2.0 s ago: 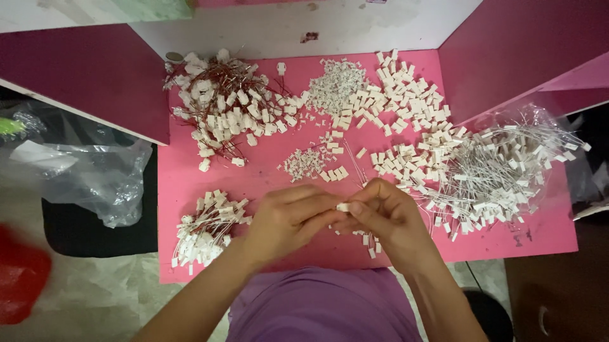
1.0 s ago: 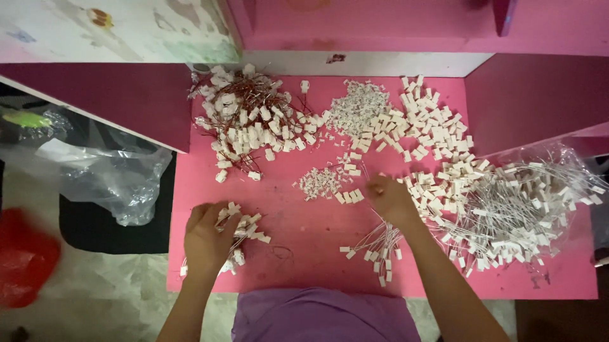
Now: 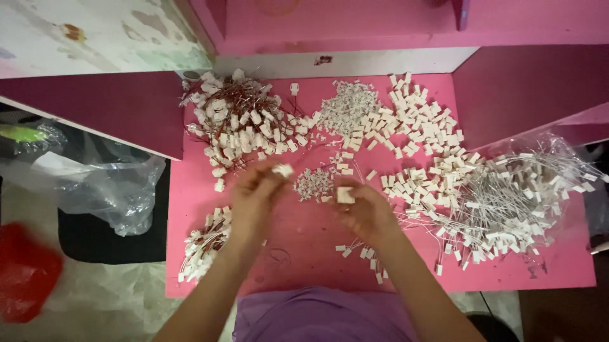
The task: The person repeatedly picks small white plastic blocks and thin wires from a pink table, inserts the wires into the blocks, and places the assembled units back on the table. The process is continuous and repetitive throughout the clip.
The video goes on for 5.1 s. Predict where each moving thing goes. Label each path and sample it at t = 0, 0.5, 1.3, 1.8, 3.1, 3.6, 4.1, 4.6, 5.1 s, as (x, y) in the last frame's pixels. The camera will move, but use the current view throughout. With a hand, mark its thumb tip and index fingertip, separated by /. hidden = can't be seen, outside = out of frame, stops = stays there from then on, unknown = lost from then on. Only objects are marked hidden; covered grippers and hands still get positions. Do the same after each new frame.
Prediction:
white socket with red wires: (284, 171) (330, 230) (320, 258) (313, 278) (292, 283) (297, 289) (297, 282) hidden hidden
small white plastic block: (345, 192) (347, 243) hidden hidden (360, 222) (370, 230) (355, 229) (351, 233) (349, 230)
small white plastic block: (345, 199) hidden hidden hidden (359, 237) (371, 246) (372, 234) hidden hidden
left hand: (278, 177)/(279, 164) (321, 211)/(336, 208) (346, 234)/(348, 236) (340, 230)/(351, 239) (328, 238)/(332, 251) (339, 246)/(341, 257) (341, 237)/(343, 250) (333, 240)/(335, 245) (331, 238)/(334, 244)
right hand: (348, 191)/(336, 182) (339, 219)/(325, 232) (363, 219)/(355, 211) (368, 218)/(360, 222) (369, 229)/(348, 210) (380, 235)/(366, 226) (356, 236)/(346, 225) (359, 233)/(345, 225) (354, 231)/(342, 226)

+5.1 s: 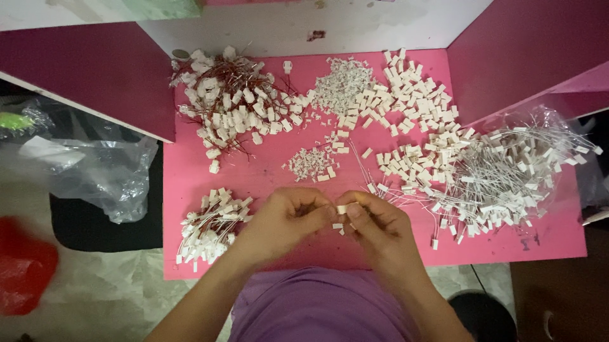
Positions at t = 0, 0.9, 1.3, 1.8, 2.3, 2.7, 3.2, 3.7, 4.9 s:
white socket with red wires: hidden (317, 219) (301, 215) (318, 226) (300, 238) (305, 244) hidden hidden (347, 268)
small white plastic block: (346, 208) (358, 200) (342, 201) (353, 207) (341, 203) (344, 196) (342, 197) (347, 200) (369, 234)
left hand: (329, 216)/(332, 222) (299, 157)/(289, 152) (300, 167)/(302, 165) (284, 167)/(282, 162) (336, 195)/(342, 182) (342, 207)/(352, 187) (334, 209)/(339, 191) (335, 210)/(339, 194) (355, 227)/(353, 220)
right hand: (352, 208)/(340, 205) (365, 191)/(355, 195) (346, 192)/(340, 198) (355, 198)/(352, 206) (349, 196)/(340, 198) (352, 197)/(347, 198) (354, 198)/(353, 195) (360, 196)/(355, 197) (368, 221)/(363, 232)

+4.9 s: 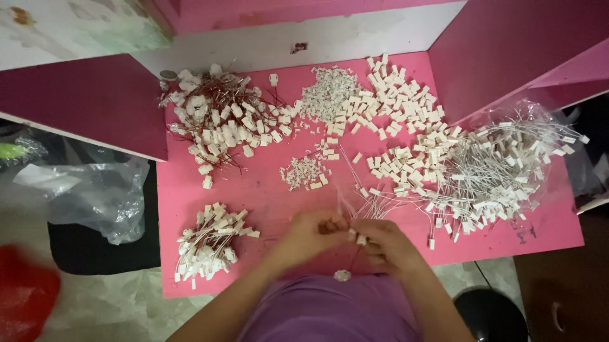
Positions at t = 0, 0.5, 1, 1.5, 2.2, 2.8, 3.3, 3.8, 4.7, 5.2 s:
white socket with red wires: (343, 276) (366, 287) (371, 310) (365, 269) (340, 261) hidden hidden hidden (319, 247) (325, 235)
small white plastic block: (362, 239) (367, 251) (362, 267) (380, 223) (372, 223) hidden hidden hidden hidden hidden
small white plastic block: hidden hidden hidden hidden (359, 206) (366, 210) (360, 214) (347, 217) (351, 222) (342, 219)
white wire pair with plug: (343, 209) (356, 217) (346, 226) (336, 241) (347, 222) (350, 221) (347, 221) (334, 225) (315, 231) (316, 228)
left hand: (346, 234)/(344, 227) (347, 210)/(353, 211) (341, 194)/(348, 195) (358, 220)/(351, 223) (351, 214)/(350, 219) (340, 228)/(336, 229) (342, 228)/(333, 231) (340, 225)/(333, 229) (279, 186)/(280, 185) (296, 195)/(289, 194)
right hand: (359, 226)/(356, 238) (357, 235)/(356, 248) (346, 248)/(339, 259) (378, 199)/(371, 192) (370, 199)/(360, 194) (376, 192)/(357, 198) (365, 199)/(354, 195) (350, 203)/(342, 201) (353, 210)/(349, 221) (343, 207)/(345, 222)

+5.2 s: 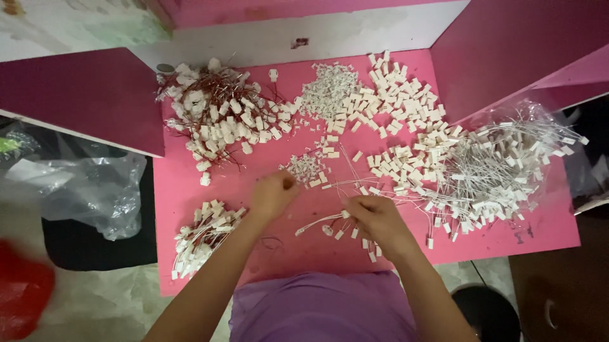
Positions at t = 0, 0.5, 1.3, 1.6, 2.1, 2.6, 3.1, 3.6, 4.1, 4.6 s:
white socket with red wires: (327, 230) (313, 227) hidden hidden hidden hidden hidden hidden hidden hidden
small white plastic block: (345, 214) (344, 208) (344, 196) (341, 196) (330, 212) hidden hidden hidden hidden hidden
white wire pair with plug: (319, 222) (327, 210) (321, 198) (325, 199) hidden hidden hidden hidden hidden hidden
tangle of red-wired white sockets: hidden hidden hidden hidden hidden hidden (272, 183) (304, 174) stops
small bunch of red-wired white sockets: hidden hidden hidden hidden hidden hidden hidden (214, 165) (214, 161) (202, 142)
left hand: (299, 189)/(291, 187) (328, 197)/(334, 186) (332, 206)/(340, 188) (332, 206)/(337, 187) (323, 222)/(327, 211) (216, 188)/(210, 187) (291, 192)/(281, 192) (313, 188)/(313, 192) (240, 159)/(200, 142) (207, 134)/(205, 131)
right hand: (346, 202)/(348, 217) (342, 196)/(336, 208) (358, 190)/(353, 191) (355, 192)/(351, 195) (337, 208)/(337, 216) (350, 190)/(344, 195) (302, 190)/(301, 205) (308, 206)/(310, 207) (349, 204)/(354, 216) (357, 199)/(363, 213)

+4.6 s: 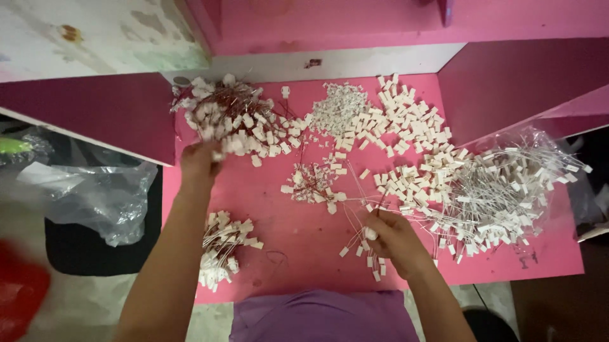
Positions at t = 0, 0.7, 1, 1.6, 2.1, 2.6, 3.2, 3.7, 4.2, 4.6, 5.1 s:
white socket with red wires: (370, 233) (360, 227) (342, 230) (319, 268) (315, 267) (303, 269) hidden hidden (309, 267) (314, 267) hidden
small bunch of red-wired white sockets: (217, 155) (334, 248) (338, 258) stops
left hand: (219, 146)/(218, 143) (335, 240)/(330, 209) (337, 223)/(344, 222) (354, 236)/(356, 236) (347, 225)/(353, 221) (336, 236)/(337, 240) (338, 236)/(340, 241) (342, 236)/(340, 242) (340, 229)/(340, 238) (343, 231)/(352, 235) (351, 229)/(348, 233)
right hand: (365, 216)/(370, 231) (356, 229)/(354, 234) (340, 236)/(338, 237) (368, 217)/(358, 213) (366, 212)/(355, 212) (367, 221)/(351, 204) (373, 216)/(355, 207) (371, 213)/(353, 207) (362, 218)/(349, 207) stops

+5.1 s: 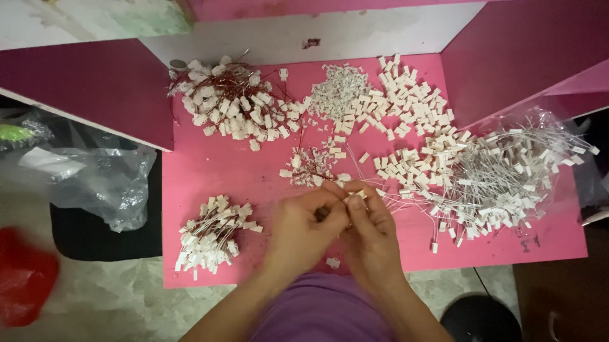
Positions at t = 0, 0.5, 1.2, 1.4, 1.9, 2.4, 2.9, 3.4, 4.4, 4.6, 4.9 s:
white socket with red wires: hidden hidden (310, 220) (315, 221) (304, 242) hidden hidden hidden hidden hidden hidden
small white plastic block: (358, 196) (353, 197) (350, 201) (351, 200) (339, 199) (340, 190) (346, 196) (344, 195) (352, 204) (416, 194) (443, 214)
left hand: (345, 211)/(342, 216) (339, 211)/(336, 212) (292, 146)/(294, 142) (291, 152)/(293, 145) (331, 191)/(339, 176) (338, 200)/(343, 182) (334, 204)/(335, 189) (339, 204)/(338, 189) (350, 210)/(350, 196) (359, 203)/(361, 191) (376, 239)/(380, 233)
right hand: (357, 198)/(345, 187) (357, 198)/(347, 188) (358, 197)/(352, 193) (357, 191)/(350, 196) (343, 188)/(333, 193) (349, 187)/(343, 196) (359, 191)/(352, 190) (355, 189)/(352, 192) (361, 196)/(358, 201) (425, 186)/(417, 188) (453, 190)/(442, 211)

